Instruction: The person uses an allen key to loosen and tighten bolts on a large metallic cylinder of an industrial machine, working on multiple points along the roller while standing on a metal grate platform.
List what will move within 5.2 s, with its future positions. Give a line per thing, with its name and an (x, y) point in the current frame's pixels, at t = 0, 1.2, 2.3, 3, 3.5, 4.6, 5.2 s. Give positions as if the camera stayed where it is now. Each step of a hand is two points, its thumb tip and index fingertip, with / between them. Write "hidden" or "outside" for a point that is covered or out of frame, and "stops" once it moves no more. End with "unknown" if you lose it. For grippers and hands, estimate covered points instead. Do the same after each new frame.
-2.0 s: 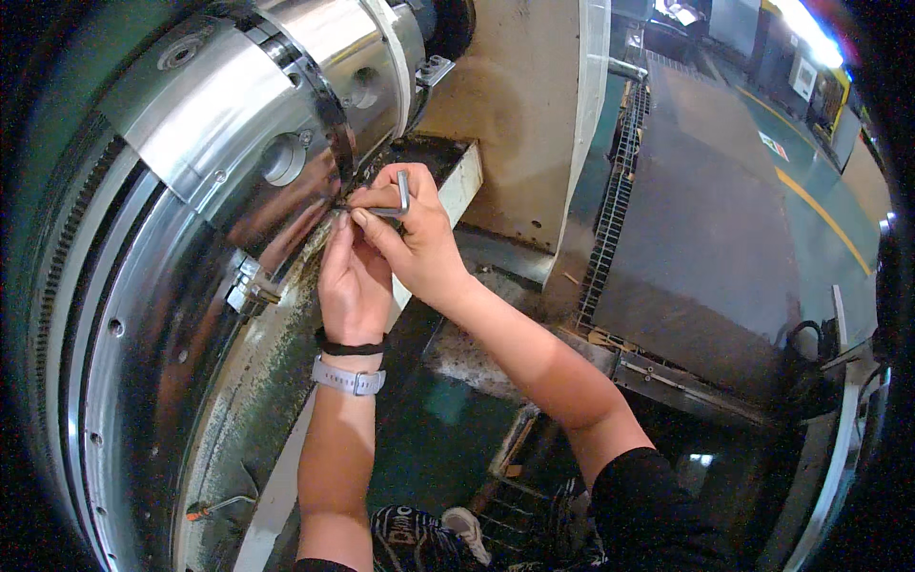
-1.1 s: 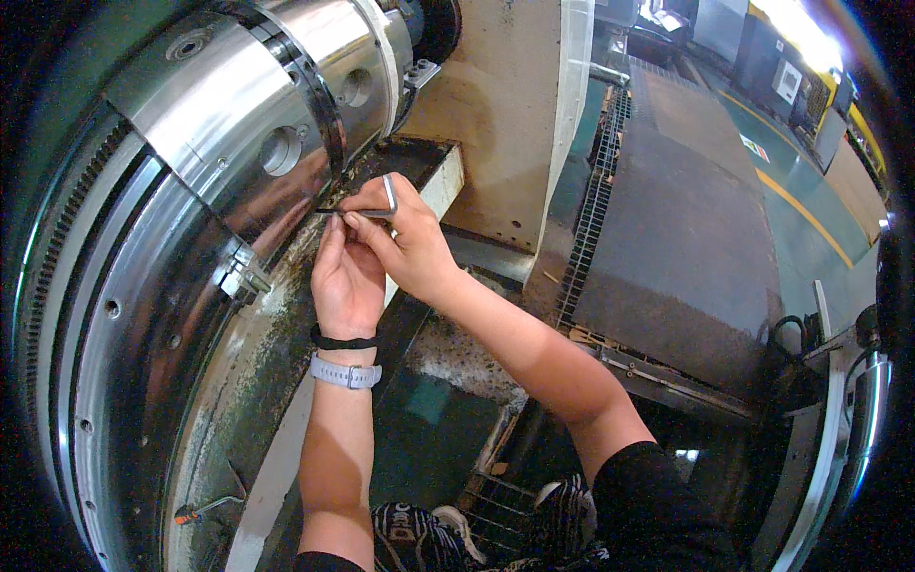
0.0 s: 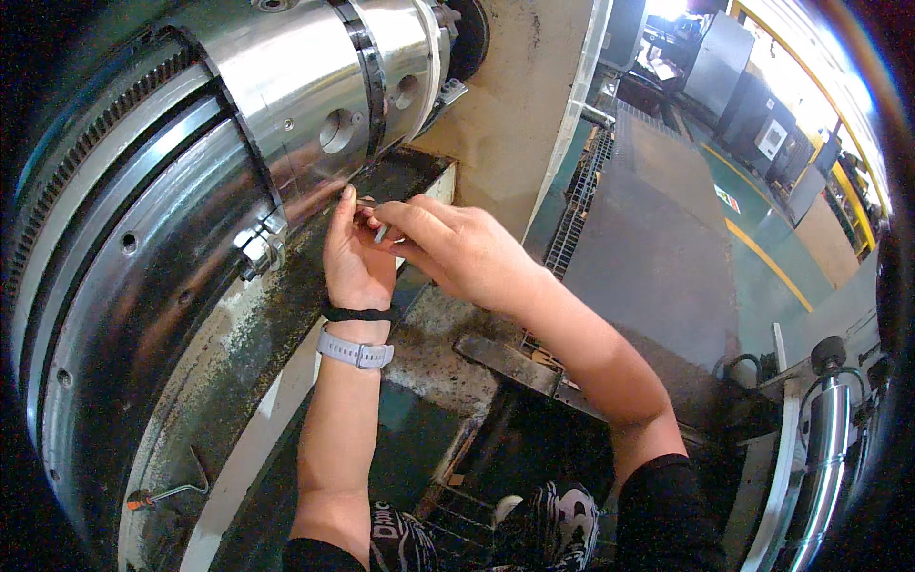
silver L-shaped allen key: (380, 230) (362, 177) (419, 185) (390, 193) (375, 214) (373, 203) (361, 236)
left hand: (346, 192)/(360, 200) (351, 190)/(365, 181) (366, 182)/(374, 177) (354, 188)/(369, 183) (335, 213)/(348, 206) (324, 208)/(341, 200) (322, 208)/(335, 204)
right hand: (397, 247)/(389, 215) (369, 165)/(389, 173) (446, 179)/(441, 171) (407, 200)/(432, 210) (401, 226)/(417, 216) (388, 171)/(375, 195) (369, 251)/(379, 227)

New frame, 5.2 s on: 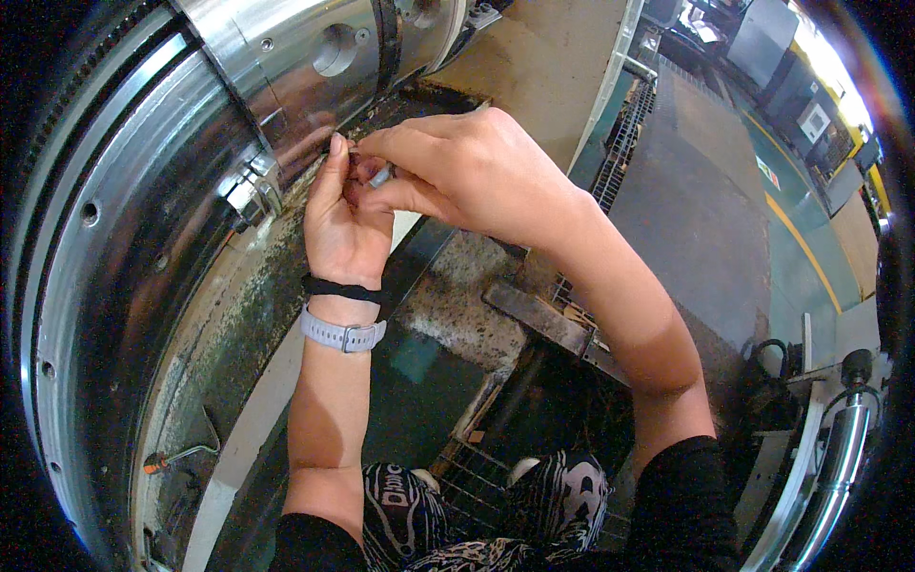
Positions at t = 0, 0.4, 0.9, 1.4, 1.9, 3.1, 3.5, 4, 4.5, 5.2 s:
silver L-shaped allen key: (376, 176) (376, 158) (372, 168) (410, 99) (399, 99) (394, 92) (385, 97) hidden hidden (407, 96)
left hand: (333, 147)/(348, 142) (328, 152)/(353, 136) (321, 168)/(354, 148) (312, 310)/(303, 288) (308, 344)/(292, 304) (307, 360)/(289, 317) (296, 346)/(286, 317) (297, 326)/(293, 301) (304, 337)/(290, 298) (309, 349)/(292, 304)
right hand: (381, 192)/(395, 164) (387, 112)/(377, 139) (390, 133)/(376, 171) (401, 144)/(381, 152) (401, 105)/(400, 126) (401, 99)/(411, 110) (391, 102)/(389, 128) (392, 104)/(348, 121) (388, 121)/(366, 137) (420, 109)/(418, 122)

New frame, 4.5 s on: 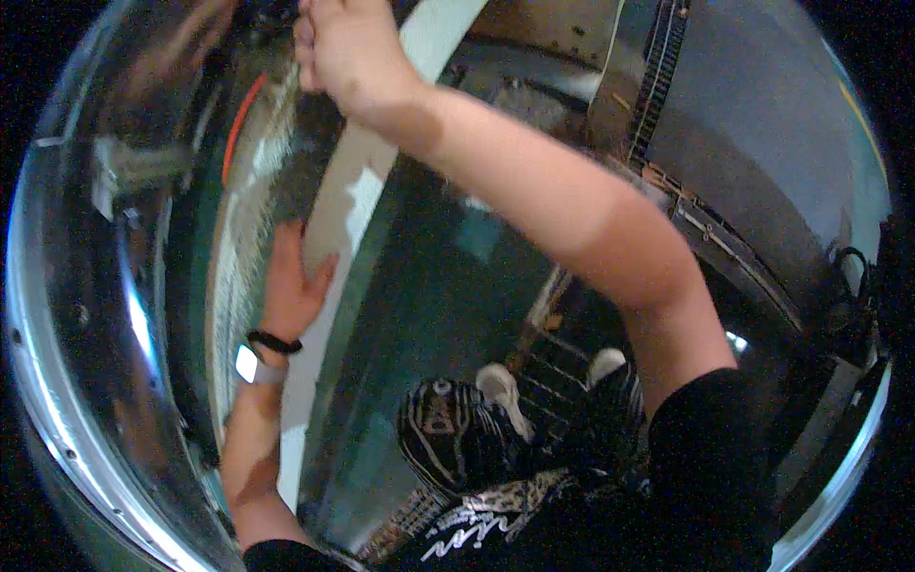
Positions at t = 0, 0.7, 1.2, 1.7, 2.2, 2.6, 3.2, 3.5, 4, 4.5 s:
left hand: (328, 258)/(301, 221) (335, 270)/(302, 227) (333, 273)/(300, 230) (321, 265)/(302, 233) (316, 254)/(300, 229) (323, 235)/(310, 209) (321, 250)/(310, 219) (322, 254)/(307, 219) (320, 260)/(302, 230) (319, 261)/(302, 232)
right hand: outside/(297, 14) outside outside outside outside outside outside outside outside outside/(356, 4)

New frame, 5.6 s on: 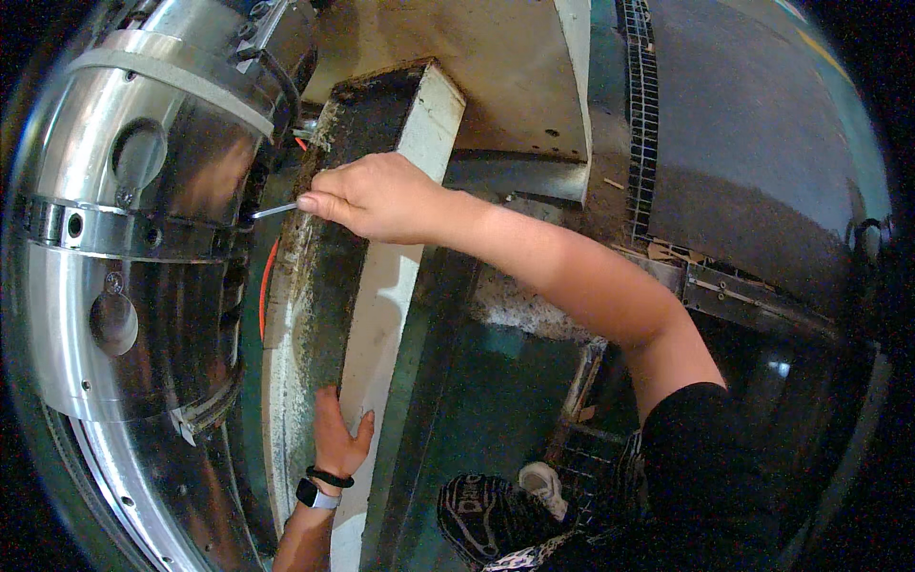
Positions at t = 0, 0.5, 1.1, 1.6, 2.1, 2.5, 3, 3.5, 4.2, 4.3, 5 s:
silver L-shaped allen key: (284, 209) (288, 207) (296, 194) (342, 190) (275, 249) (270, 246) (282, 287) (291, 282) (260, 251) (261, 249) (265, 242)
left hand: (367, 415)/(334, 387) (367, 415)/(337, 387) (365, 393)/(342, 371) (387, 412)/(342, 377) (389, 418)/(343, 381) (390, 417)/(341, 382) (381, 410)/(347, 378) stops
right hand: (306, 208)/(341, 204) (302, 210)/(335, 211) (310, 200)/(347, 211) (352, 203)/(379, 208) (291, 246)/(325, 216) (285, 238)/(315, 202) (293, 304)/(308, 324) (309, 296)/(336, 309) (278, 242)/(314, 204) (280, 242)/(316, 204) (278, 232)/(307, 198)

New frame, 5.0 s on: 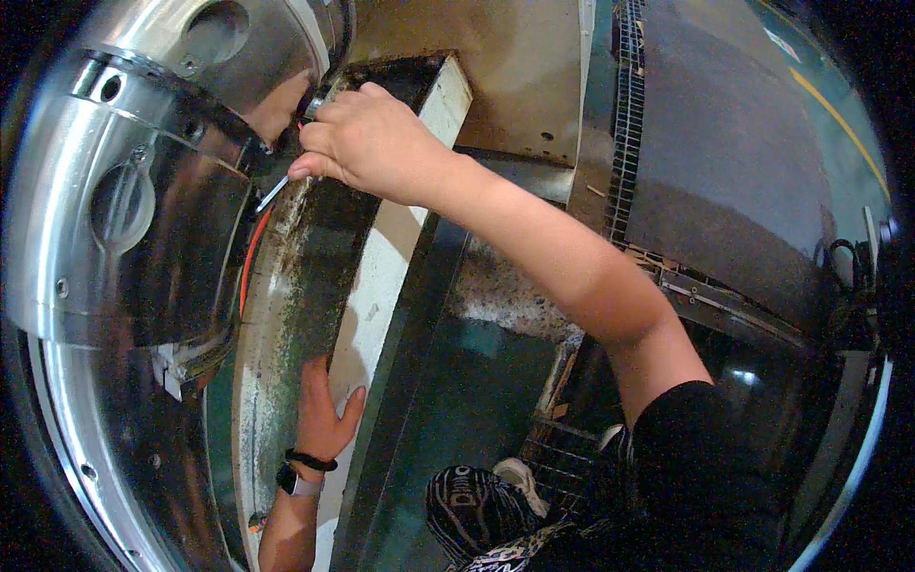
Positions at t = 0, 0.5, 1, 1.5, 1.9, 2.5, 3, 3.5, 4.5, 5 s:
silver L-shaped allen key: (279, 187) (295, 197) (307, 177) (310, 179) (327, 185) (269, 216) (284, 244) (282, 266) (492, 270) (334, 388)
left hand: (357, 391)/(326, 358) (339, 375)/(326, 351) (343, 348)/(330, 334) (343, 360)/(329, 342) (342, 366)/(323, 346) (339, 370)/(323, 349) (340, 372)/(323, 350) (348, 370)/(331, 347) (324, 376)/(310, 357) (347, 442)/(330, 431)
right hand: (297, 177)/(328, 150) (320, 210)/(352, 203) (325, 194)/(354, 197) (325, 200)/(356, 207) (341, 190)/(365, 193) (289, 208)/(319, 177) (304, 252)/(333, 263) (306, 282)/(315, 323) (511, 282)/(533, 269) (367, 368)/(364, 358)

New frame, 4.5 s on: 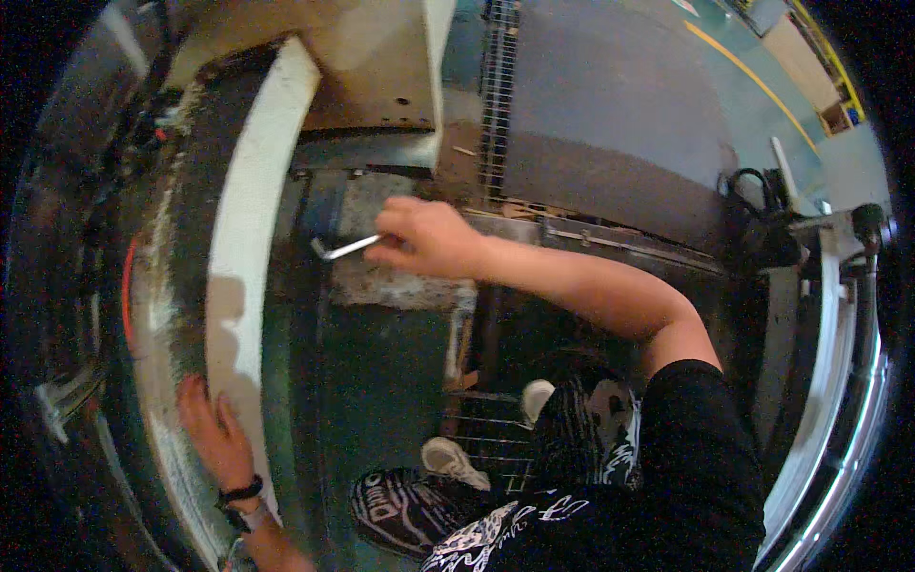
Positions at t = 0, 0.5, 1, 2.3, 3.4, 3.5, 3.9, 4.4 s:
silver L-shaped allen key: (352, 247) (221, 407) (257, 404) (647, 542) outside outside outside outside
left hand: (218, 397)/(201, 380) (256, 462)/(236, 455) (318, 498)/(291, 477) outside outside outside outside outside
right hand: (373, 256)/(397, 239) (243, 379)/(237, 368) (287, 385)/(278, 374) (652, 548)/(651, 549) outside outside outside outside

